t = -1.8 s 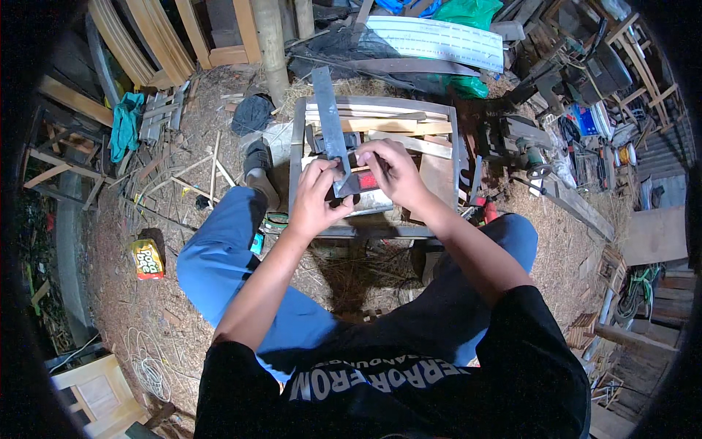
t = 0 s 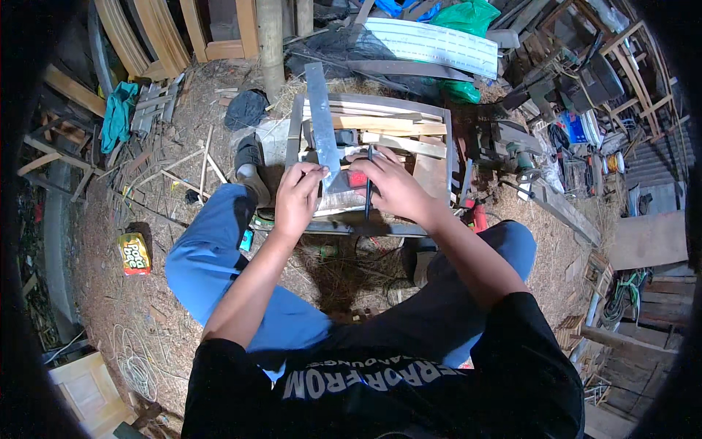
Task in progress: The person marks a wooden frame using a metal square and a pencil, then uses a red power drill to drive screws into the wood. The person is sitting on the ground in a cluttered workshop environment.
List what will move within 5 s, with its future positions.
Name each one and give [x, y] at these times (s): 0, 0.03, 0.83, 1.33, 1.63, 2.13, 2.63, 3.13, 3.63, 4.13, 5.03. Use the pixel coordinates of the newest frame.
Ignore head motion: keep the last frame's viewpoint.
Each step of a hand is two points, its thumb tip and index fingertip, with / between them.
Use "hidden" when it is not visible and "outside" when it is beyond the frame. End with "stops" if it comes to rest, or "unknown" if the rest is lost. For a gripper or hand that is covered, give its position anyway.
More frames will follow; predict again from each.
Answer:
left hand: [316, 178]/[324, 172] [316, 178]/[323, 172] [323, 188]/[326, 171] [333, 197]/[325, 171] stops

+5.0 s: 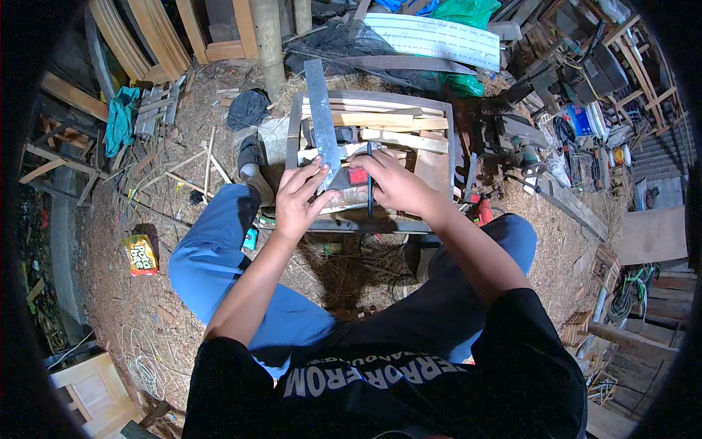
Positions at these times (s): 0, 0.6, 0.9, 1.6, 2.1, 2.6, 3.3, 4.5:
left hand: [333, 196]/[327, 167] [334, 194]/[326, 168] [333, 193]/[325, 168] [334, 191]/[325, 169] [317, 158]/[312, 158] [318, 146]/[312, 153] [315, 148]/[312, 155] [314, 147]/[312, 160]
right hand: [372, 186]/[352, 163] [369, 189]/[350, 164] [355, 195]/[347, 162] [367, 187]/[351, 162] [360, 188]/[347, 162] [360, 189]/[352, 170] [365, 187]/[349, 178] [348, 155]/[345, 143]

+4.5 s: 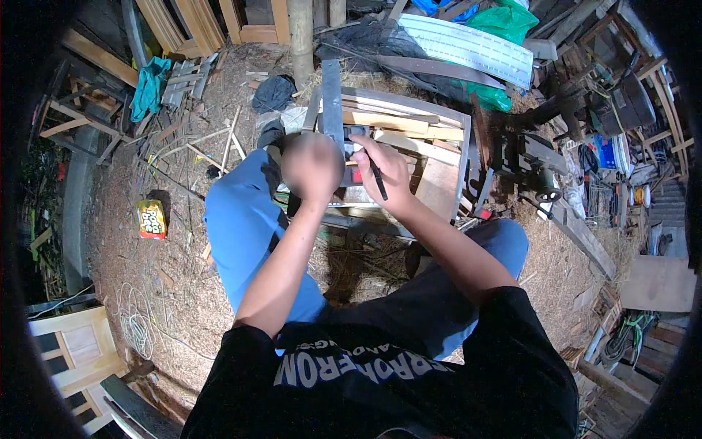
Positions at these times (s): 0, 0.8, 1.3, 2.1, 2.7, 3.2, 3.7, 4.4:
black pen: [376, 176] [385, 160] [385, 159] [385, 159] [383, 159] [383, 158] [382, 153] [372, 184]
right hand: [356, 153]/[355, 141] [358, 155]/[364, 155] [355, 158]/[360, 157] [354, 158]/[360, 159] [354, 159]/[360, 158] [354, 158]/[360, 157] [353, 156]/[359, 159] [352, 174]/[357, 156]

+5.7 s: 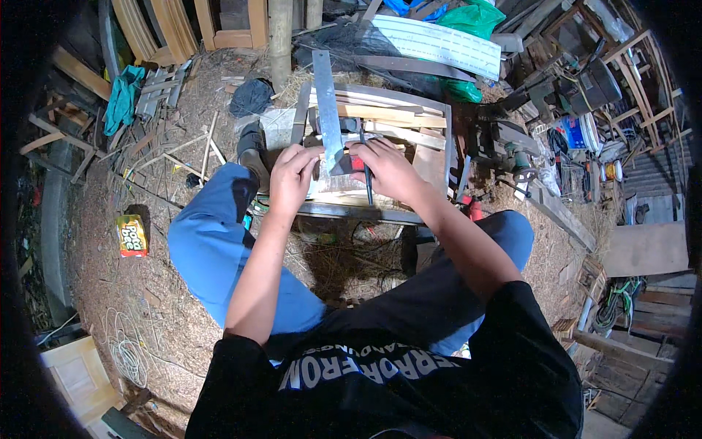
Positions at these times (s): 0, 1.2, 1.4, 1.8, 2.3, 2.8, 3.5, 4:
left hand: [316, 160]/[323, 149] [331, 177]/[322, 155] stops

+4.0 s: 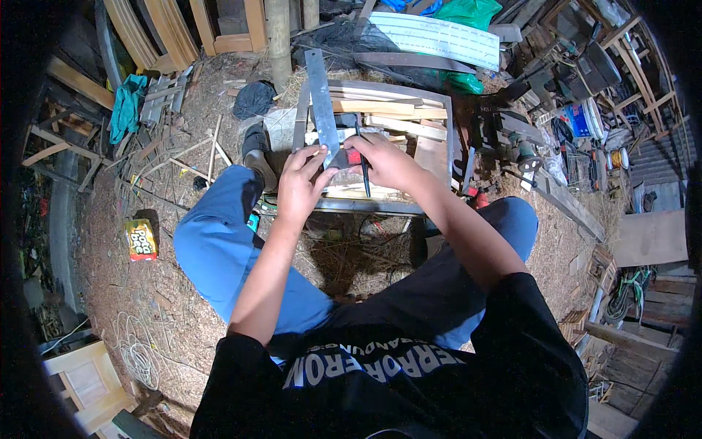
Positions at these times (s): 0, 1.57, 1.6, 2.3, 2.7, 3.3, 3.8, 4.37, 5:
black pen: [363, 159] [363, 160] [363, 160] [363, 160] [362, 160] [369, 134] [367, 118] stops
right hand: [351, 172]/[347, 147] [351, 170]/[347, 148] [352, 170]/[347, 148] [349, 173]/[346, 149] [348, 169]/[344, 149] [349, 138]/[344, 131] [345, 138]/[347, 137] stops

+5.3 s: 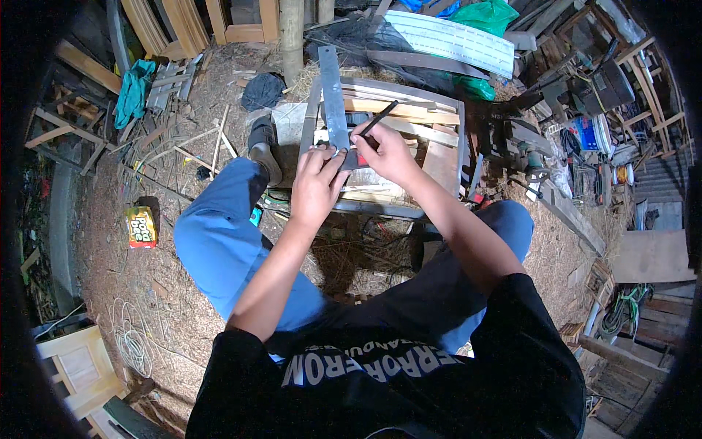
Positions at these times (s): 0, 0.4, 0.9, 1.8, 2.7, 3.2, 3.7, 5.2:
black pen: [375, 122] [380, 127] [395, 171] [391, 173] [390, 172] [390, 172] [390, 173] [382, 159]
right hand: [354, 138]/[355, 135] [357, 135]/[356, 130] [369, 174]/[366, 146] [366, 170]/[362, 148] [364, 170]/[360, 150] [364, 171]/[360, 150] [363, 173]/[357, 148] [360, 152]/[353, 136]

